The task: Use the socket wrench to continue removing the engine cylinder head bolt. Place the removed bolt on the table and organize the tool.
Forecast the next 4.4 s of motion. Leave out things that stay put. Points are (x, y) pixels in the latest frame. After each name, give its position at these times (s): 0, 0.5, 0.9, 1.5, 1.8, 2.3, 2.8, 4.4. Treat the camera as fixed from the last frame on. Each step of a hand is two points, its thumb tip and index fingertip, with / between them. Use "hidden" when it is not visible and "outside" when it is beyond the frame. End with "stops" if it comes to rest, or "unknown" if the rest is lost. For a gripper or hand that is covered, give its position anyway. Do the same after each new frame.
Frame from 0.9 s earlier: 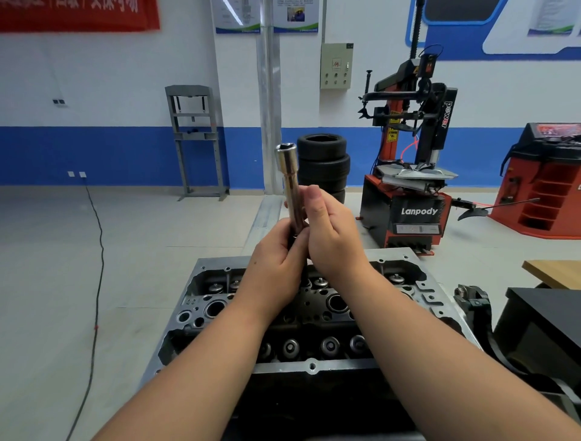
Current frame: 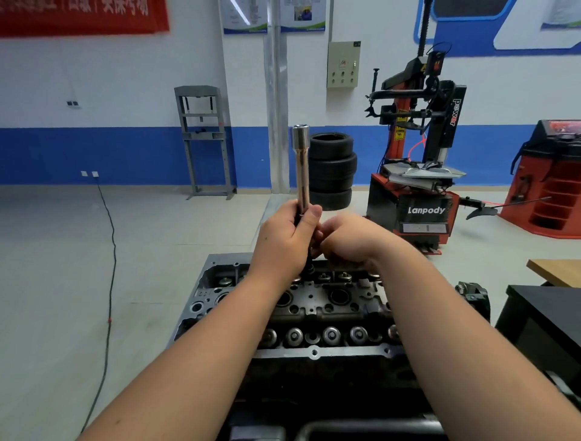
chrome socket extension bar: (302, 175) (200, 77) (135, 141) hidden hidden hidden hidden hidden
chrome socket with black bit: hidden (279, 176) (241, 188) hidden hidden hidden hidden hidden
long dark cylinder head bolt: (310, 267) (325, 239) (416, 269) hidden hidden hidden hidden hidden
left hand: (313, 203)/(319, 216) (240, 105)/(256, 122) (170, 121)/(203, 146) unknown
right hand: (325, 250)/(314, 252) (298, 223)/(304, 241) (373, 251)/(390, 264) unknown

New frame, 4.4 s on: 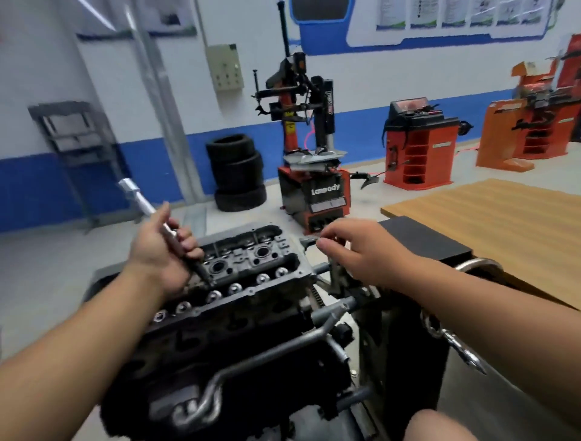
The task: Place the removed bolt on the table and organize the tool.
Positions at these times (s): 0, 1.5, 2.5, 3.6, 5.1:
chrome socket extension bar: hidden (240, 244) (411, 279) outside outside
chrome socket with black bit: hidden hidden (329, 293) (483, 326) (484, 329)

